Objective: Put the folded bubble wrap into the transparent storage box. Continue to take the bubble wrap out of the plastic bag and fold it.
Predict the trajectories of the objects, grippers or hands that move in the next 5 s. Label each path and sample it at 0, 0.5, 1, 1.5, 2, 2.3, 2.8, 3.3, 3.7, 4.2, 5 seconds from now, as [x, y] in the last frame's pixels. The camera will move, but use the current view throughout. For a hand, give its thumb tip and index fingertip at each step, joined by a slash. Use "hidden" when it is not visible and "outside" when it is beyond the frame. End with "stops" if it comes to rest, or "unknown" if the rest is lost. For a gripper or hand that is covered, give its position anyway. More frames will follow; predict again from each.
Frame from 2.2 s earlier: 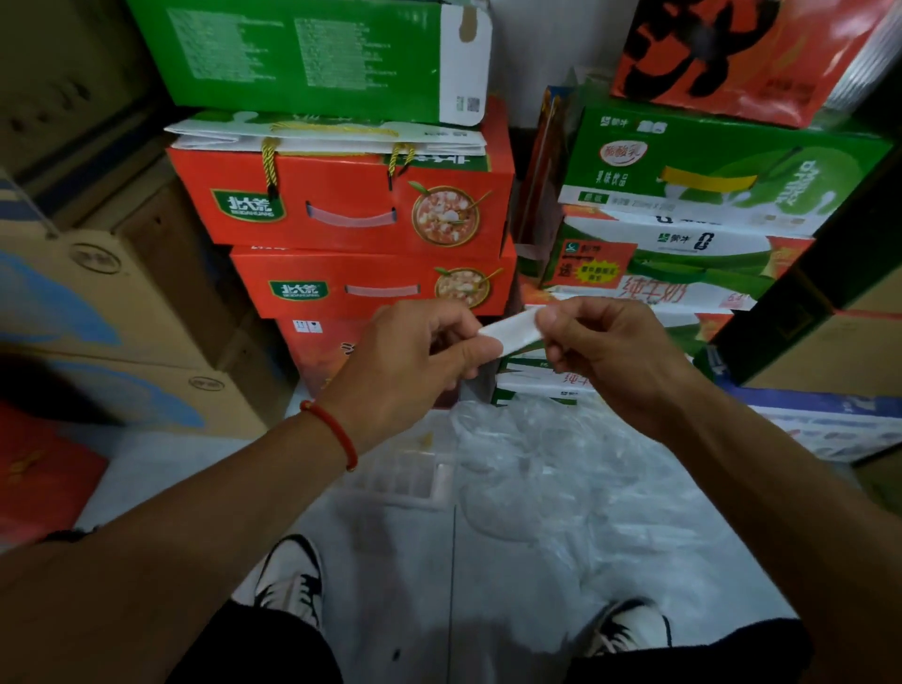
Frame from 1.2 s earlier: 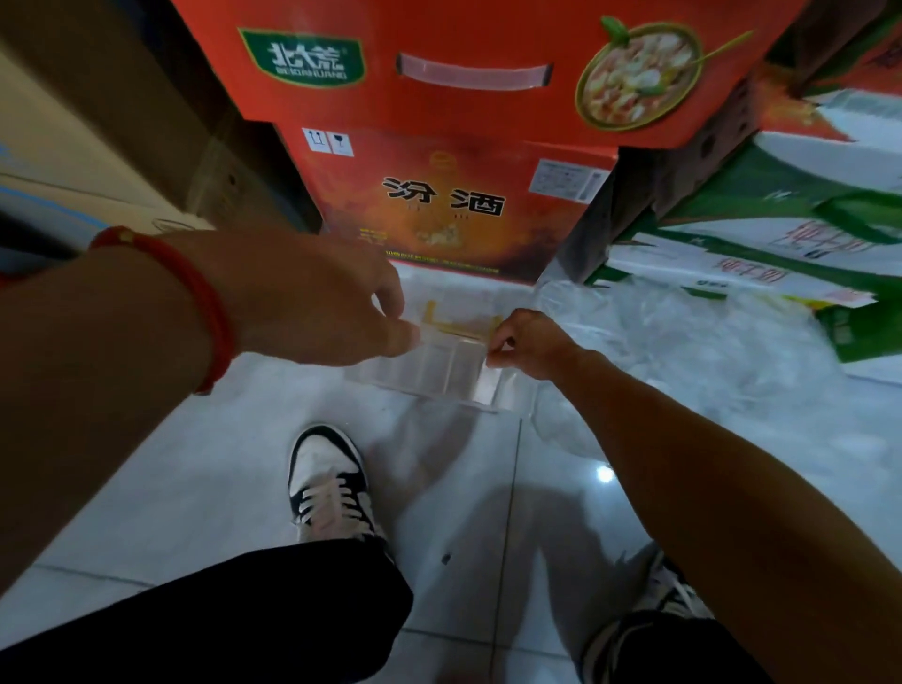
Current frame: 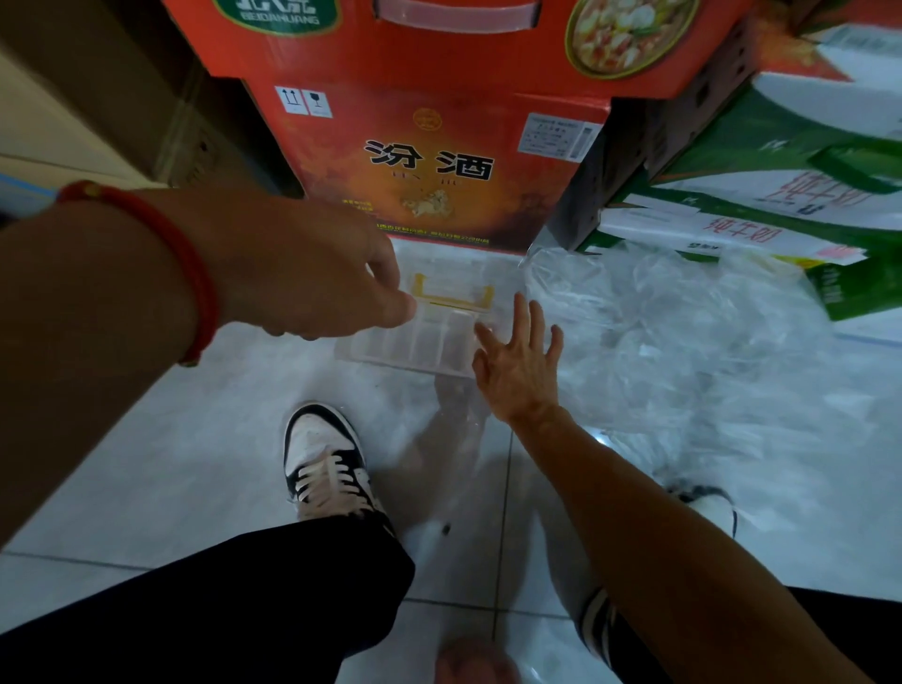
thin translucent plastic bag: [571, 394] [571, 394] [571, 394] [701, 414] outside outside outside outside outside outside outside
left hand: [434, 305]/[402, 310] [443, 311]/[409, 312] [470, 304]/[444, 290] [785, 366]/[724, 260] unknown
right hand: [482, 356]/[484, 324] [478, 350]/[489, 333] [613, 465]/[599, 408] [771, 357]/[770, 395] unknown

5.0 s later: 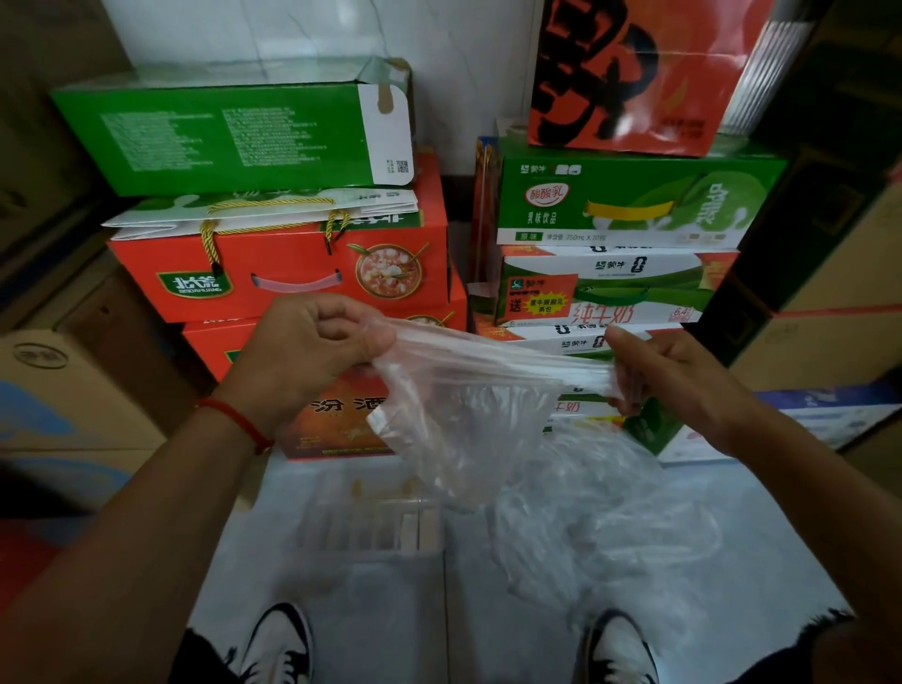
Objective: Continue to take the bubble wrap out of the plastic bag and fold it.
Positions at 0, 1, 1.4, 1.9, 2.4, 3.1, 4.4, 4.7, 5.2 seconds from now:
thin translucent plastic bag: [472, 398] [447, 392] [445, 390] [438, 379] [443, 373] [474, 379] [431, 405] [427, 396] [412, 376]
left hand: [393, 337]/[388, 327] [352, 277]/[359, 306] [342, 277]/[348, 318] [328, 271]/[334, 307] [331, 272]/[338, 307] [372, 325]/[363, 327] [379, 290]/[384, 322] [346, 285]/[359, 304] [294, 274]/[310, 309]
right hand: [610, 326]/[614, 400] [587, 348]/[611, 432] [592, 358]/[603, 427] [599, 359]/[602, 379] [609, 341]/[613, 349] [504, 377]/[495, 364] [581, 325]/[585, 428] [572, 351]/[584, 435] [566, 369]/[562, 429]

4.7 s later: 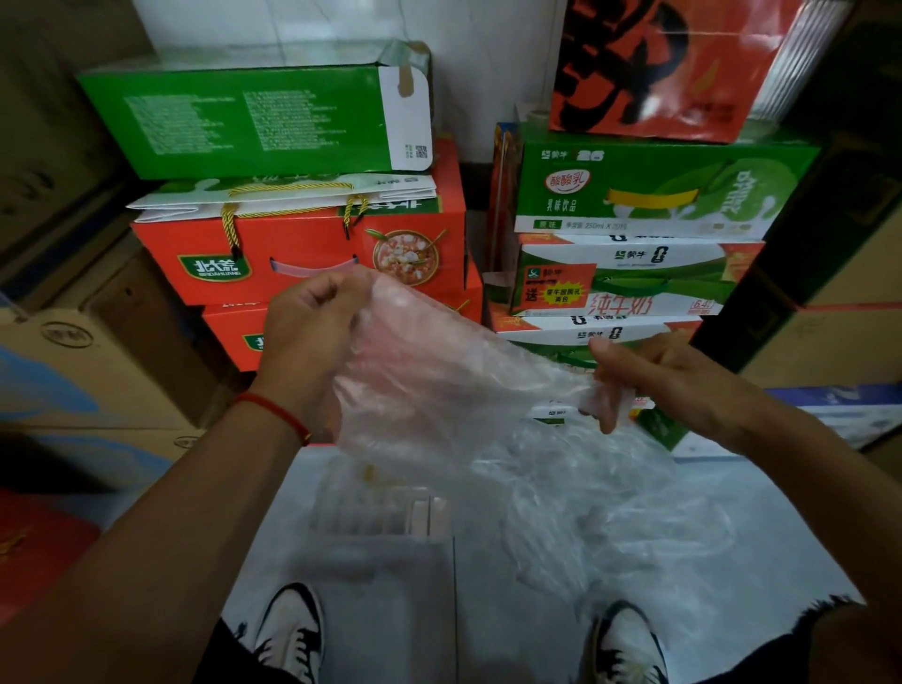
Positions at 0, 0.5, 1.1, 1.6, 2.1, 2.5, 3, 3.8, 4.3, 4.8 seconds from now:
thin translucent plastic bag: [444, 381] [429, 361] [436, 345] [438, 341] [456, 404] [514, 409] [511, 373] [500, 356] [495, 369] [516, 447]
left hand: [365, 268]/[377, 287] [314, 256]/[329, 292] [307, 251]/[327, 288] [314, 246]/[329, 270] [453, 296]/[445, 317] [433, 311]/[460, 332] [416, 320]/[444, 356] [424, 347]/[425, 315] [415, 342]/[420, 336] [493, 421]/[485, 433]
right hand: [593, 337]/[602, 423] [587, 355]/[581, 415] [607, 331]/[602, 315] [618, 319]/[618, 338] [472, 342]/[490, 369] [562, 276]/[551, 304] [556, 335]/[549, 360] [574, 321]/[572, 306] [568, 329]/[575, 327] [540, 358]/[530, 345]

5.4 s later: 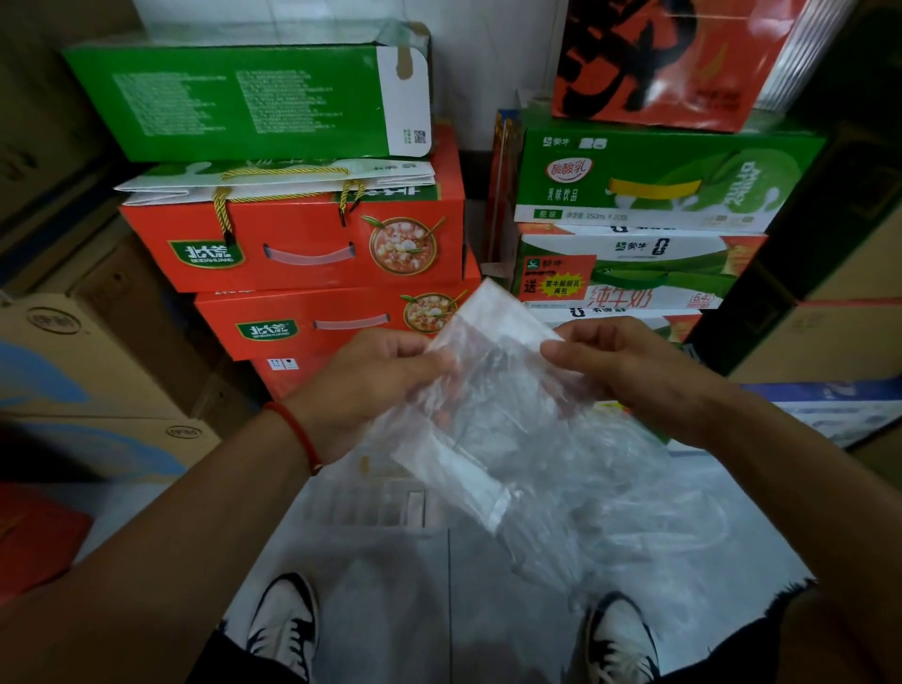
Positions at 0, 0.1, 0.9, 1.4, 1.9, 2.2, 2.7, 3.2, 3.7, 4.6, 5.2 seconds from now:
thin translucent plastic bag: [479, 402] [478, 381] [481, 360] [486, 356] [490, 380] [493, 420] [511, 397] [511, 388] [514, 395] [499, 371] [486, 344]
left hand: [452, 353]/[455, 376] [437, 344]/[450, 360] [425, 317]/[425, 294] [425, 334]/[435, 304] [431, 351]/[441, 346] [464, 373]/[475, 362] [463, 377]/[471, 342] [456, 356]/[457, 328] [444, 352]/[446, 334] [470, 370]/[466, 369] [441, 352]/[443, 355]
right hand: [546, 353]/[539, 366] [554, 341]/[538, 338] [544, 321]/[542, 310] [544, 335]/[539, 311] [545, 325]/[544, 343] [472, 378]/[477, 378] [505, 347]/[500, 345] [507, 330]/[507, 330] [543, 288]/[527, 318] [491, 357]/[480, 355] [516, 346]/[497, 342]

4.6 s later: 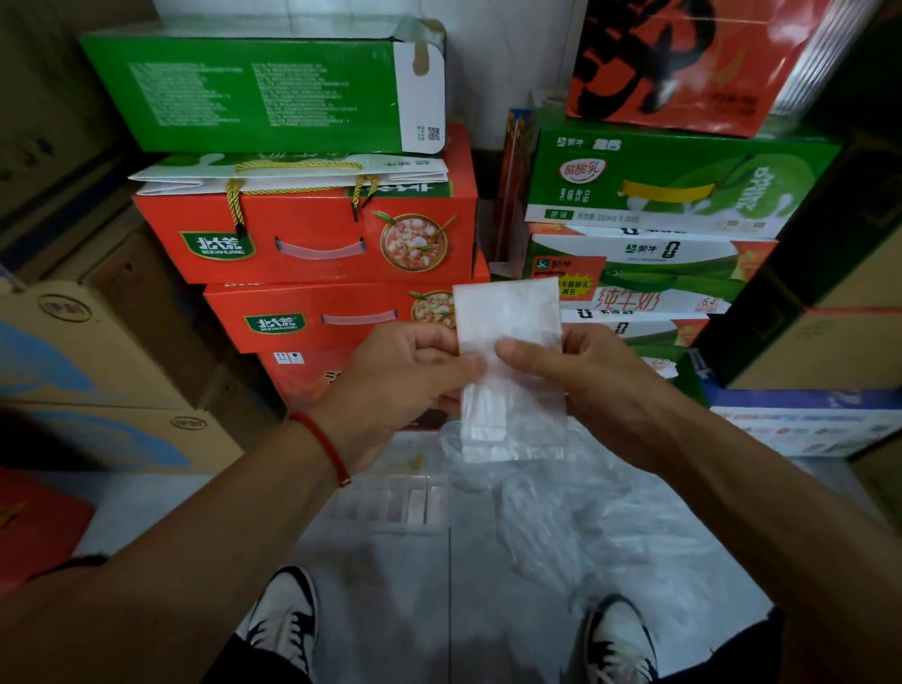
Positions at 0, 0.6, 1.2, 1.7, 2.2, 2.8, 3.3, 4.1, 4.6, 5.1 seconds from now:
thin translucent plastic bag: [510, 369] [497, 342] [502, 356] [512, 352] [499, 341] [497, 330] [486, 324] [480, 329] [477, 329] [486, 324]
left hand: [482, 368]/[477, 367] [452, 349]/[454, 352] [434, 336]/[461, 334] [478, 329]/[489, 337] [467, 295]/[477, 324] [451, 288]/[457, 328] [451, 269]/[450, 311] [423, 267]/[441, 324] [432, 269]/[433, 319] [421, 262]/[424, 313]
right hand: [504, 355]/[491, 353] [528, 344]/[509, 340] [542, 304]/[507, 311] [512, 346]/[521, 290] [484, 346]/[503, 300] [474, 285]/[481, 314] [505, 259]/[508, 335] [468, 298]/[467, 303] [478, 266]/[489, 328] [524, 239]/[486, 298]

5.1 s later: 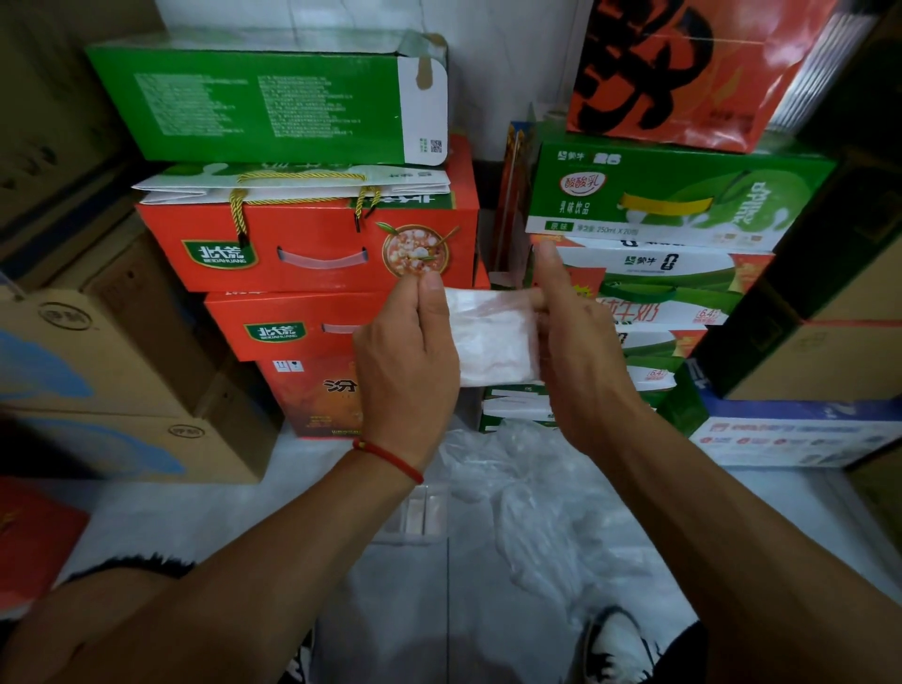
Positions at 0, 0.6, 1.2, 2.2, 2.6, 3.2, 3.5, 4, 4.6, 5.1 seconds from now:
thin translucent plastic bag: [489, 337] [491, 338] [491, 344] [496, 357] [507, 343] [503, 347] [509, 350] [492, 337] [468, 320] [487, 311]
left hand: [425, 276]/[427, 326] [433, 287]/[439, 331] [447, 287]/[458, 320] [487, 310]/[498, 313] [484, 292]/[539, 312] [510, 377]/[524, 388] [505, 372]/[514, 387] [444, 294]/[454, 327] [420, 271]/[426, 305] [446, 287]/[465, 307]
right hand: [527, 254]/[489, 311] [497, 302]/[491, 302] [500, 304]/[475, 301] [506, 319]/[485, 284] [514, 307]/[511, 303] [520, 313]/[517, 333] [496, 325]/[502, 347] [469, 305]/[479, 332] [493, 291]/[477, 321] [488, 320]/[483, 318]

